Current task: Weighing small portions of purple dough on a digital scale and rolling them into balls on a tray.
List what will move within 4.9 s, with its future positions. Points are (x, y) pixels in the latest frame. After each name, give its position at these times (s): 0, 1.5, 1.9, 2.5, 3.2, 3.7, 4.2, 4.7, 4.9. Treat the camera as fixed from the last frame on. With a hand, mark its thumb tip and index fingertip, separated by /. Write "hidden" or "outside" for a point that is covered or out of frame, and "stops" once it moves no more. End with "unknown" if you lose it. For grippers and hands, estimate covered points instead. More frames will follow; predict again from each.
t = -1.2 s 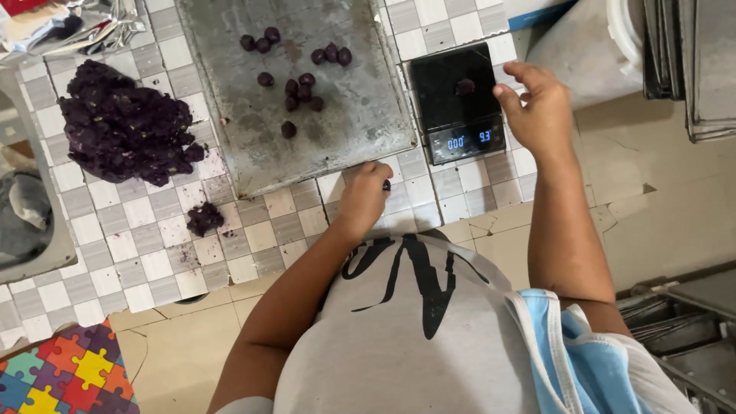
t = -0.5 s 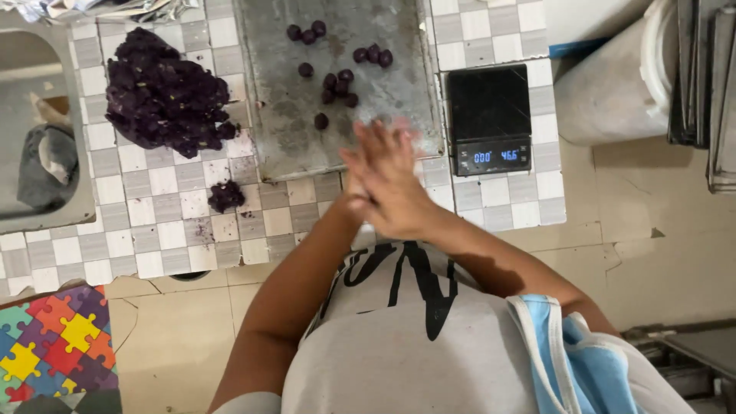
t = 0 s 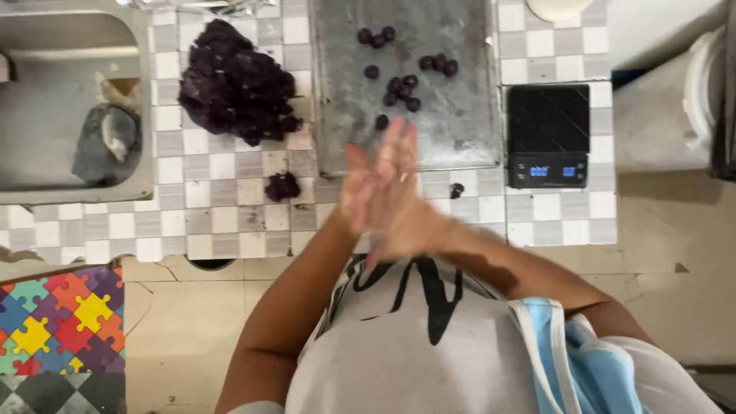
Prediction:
purple dough portion: hidden (493, 171) (511, 180) (558, 125) (552, 125) (497, 159) (522, 150) (556, 124) (556, 124)
purple dough scrap: (457, 190) hidden hidden hidden (471, 188) (494, 170) (494, 173) (468, 182) hidden
left hand: (333, 145)/(393, 113) (438, 199)/(444, 185) (503, 189)/(519, 159) (466, 187)/(472, 184) (442, 191)/(450, 177) (482, 173)/(488, 157) (477, 179)/(483, 169) (461, 187)/(455, 176) (452, 185)/(452, 179)
right hand: (349, 266)/(376, 185) (494, 178)/(491, 164) (509, 182)/(516, 137) (589, 116)/(581, 104) (560, 121)/(564, 93) (497, 165)/(490, 151) (516, 155)/(510, 131) (595, 98)/(588, 85) (583, 107)/(581, 91)

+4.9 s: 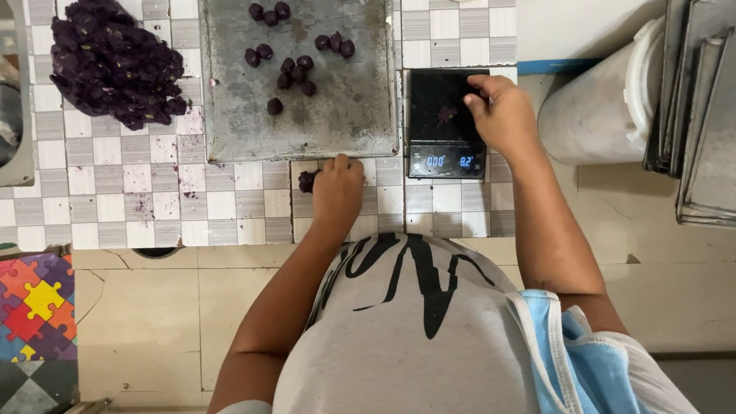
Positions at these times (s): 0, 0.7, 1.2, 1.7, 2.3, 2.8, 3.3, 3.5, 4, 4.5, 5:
purple dough portion: (446, 114) (401, 138) (449, 108) (449, 104) (401, 144) (362, 165) (439, 97) (439, 97) (395, 114) hidden hidden
left hand: (352, 177)/(353, 171) (386, 166)/(373, 165) (397, 176)/(375, 161) (379, 163)/(370, 158) (359, 192)/(360, 173) (354, 174)/(352, 167) (359, 184)/(351, 182) (341, 182)/(360, 176) (315, 126)/(328, 106) (250, 168)/(277, 125) (230, 144)/(283, 113)
right hand: (470, 97)/(470, 79) (404, 140)/(396, 128) (457, 105)/(452, 79) (476, 93)/(479, 70) (398, 143)/(391, 134) (367, 165)/(362, 154) (491, 115)/(486, 95) (489, 112)/(485, 93) (390, 119)/(389, 107) (346, 147)/(294, 162) (227, 259)/(212, 198)

